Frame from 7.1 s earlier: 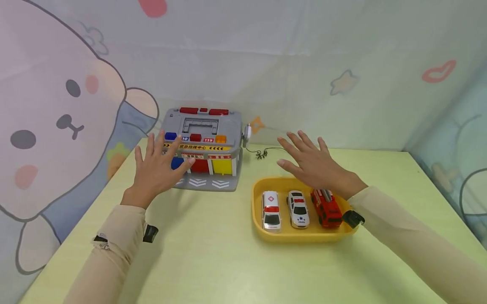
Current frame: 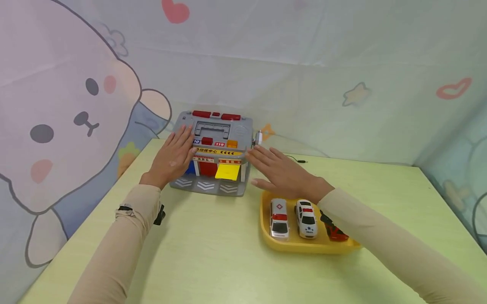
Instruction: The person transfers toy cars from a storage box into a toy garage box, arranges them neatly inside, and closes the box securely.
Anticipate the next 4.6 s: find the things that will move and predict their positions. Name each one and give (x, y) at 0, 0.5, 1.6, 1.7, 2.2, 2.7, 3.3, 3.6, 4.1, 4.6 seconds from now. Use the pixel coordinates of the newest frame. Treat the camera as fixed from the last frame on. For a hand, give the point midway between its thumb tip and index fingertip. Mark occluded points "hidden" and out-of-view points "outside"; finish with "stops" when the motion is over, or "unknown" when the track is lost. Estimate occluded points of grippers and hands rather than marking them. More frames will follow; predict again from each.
right hand: (247, 167) (251, 182) (269, 208) (268, 210) (267, 214) (268, 221) (267, 223) stops

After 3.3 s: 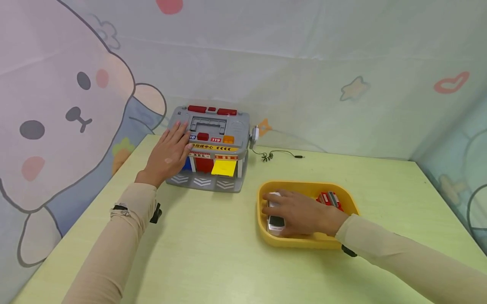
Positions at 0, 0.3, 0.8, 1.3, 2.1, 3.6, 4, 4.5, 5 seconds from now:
white toy ambulance: (275, 213) (275, 213) (276, 213) (276, 213) (278, 206) (252, 200) (242, 203) (237, 205) (230, 205)
right hand: (264, 219) (263, 220) (264, 219) (266, 221) (270, 213) (245, 207) (236, 210) (231, 212) (224, 212)

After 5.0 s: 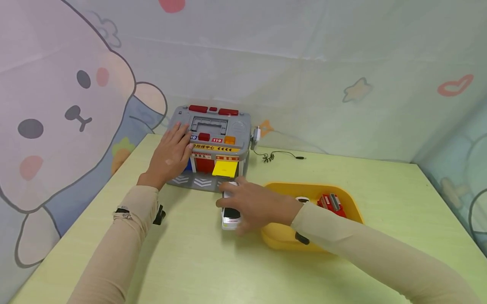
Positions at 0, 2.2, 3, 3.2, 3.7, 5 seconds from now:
white toy ambulance: (231, 207) (225, 196) (224, 190) (223, 189) (223, 187) (223, 181)
right hand: (225, 214) (221, 200) (223, 194) (223, 193) (223, 191) (223, 183)

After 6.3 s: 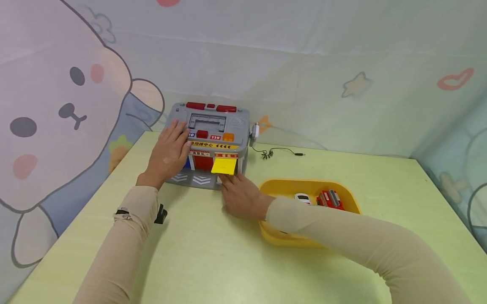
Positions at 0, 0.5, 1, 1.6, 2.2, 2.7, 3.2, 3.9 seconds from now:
right hand: (222, 194) (225, 191) (230, 186) (229, 184) (227, 187) (229, 192) (220, 185) (220, 191)

